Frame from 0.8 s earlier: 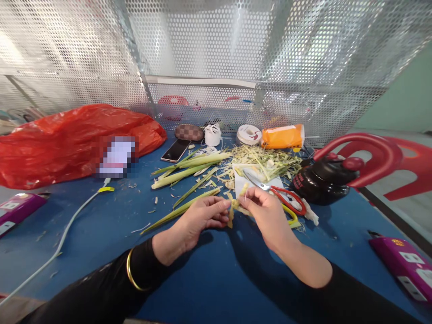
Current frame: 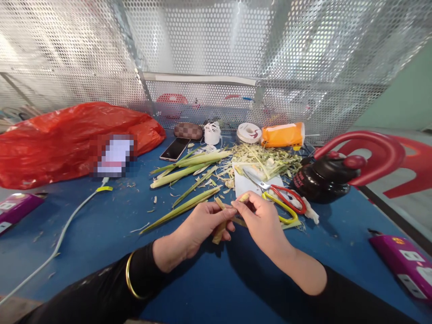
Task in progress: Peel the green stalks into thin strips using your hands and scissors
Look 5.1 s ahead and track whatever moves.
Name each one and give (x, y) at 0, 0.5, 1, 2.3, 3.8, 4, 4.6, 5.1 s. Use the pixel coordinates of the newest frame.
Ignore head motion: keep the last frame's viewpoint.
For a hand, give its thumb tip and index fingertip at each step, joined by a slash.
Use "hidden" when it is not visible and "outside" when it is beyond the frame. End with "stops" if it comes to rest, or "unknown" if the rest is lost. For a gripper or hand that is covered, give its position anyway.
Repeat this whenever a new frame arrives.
folded green leaf strips: (229, 214) (233, 216) (234, 219) (234, 229) (231, 222) (223, 203) (226, 199) (224, 202)
left hand: (239, 208)/(234, 220) (241, 217)/(237, 222) (244, 221)/(238, 229) (240, 225)/(239, 239) (241, 218)/(241, 225) (226, 193)/(232, 198) (232, 202)/(234, 200) (231, 203)/(228, 202)
right hand: (235, 202)/(238, 210) (236, 202)/(240, 212) (236, 202)/(242, 213) (233, 208)/(234, 215) (233, 201)/(234, 208) (256, 186)/(256, 184) (226, 216)/(234, 229) (226, 219)/(232, 230)

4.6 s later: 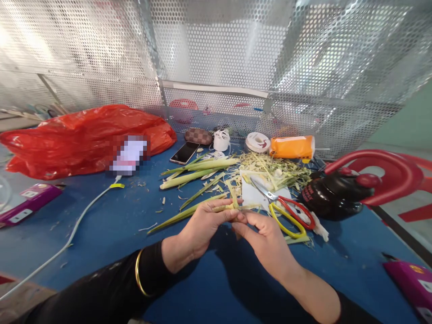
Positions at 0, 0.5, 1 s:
left hand: (242, 209)/(243, 207) (241, 210)/(238, 209) (233, 199)/(241, 205)
right hand: (234, 222)/(242, 237) (234, 225)/(240, 238) (245, 206)/(243, 211)

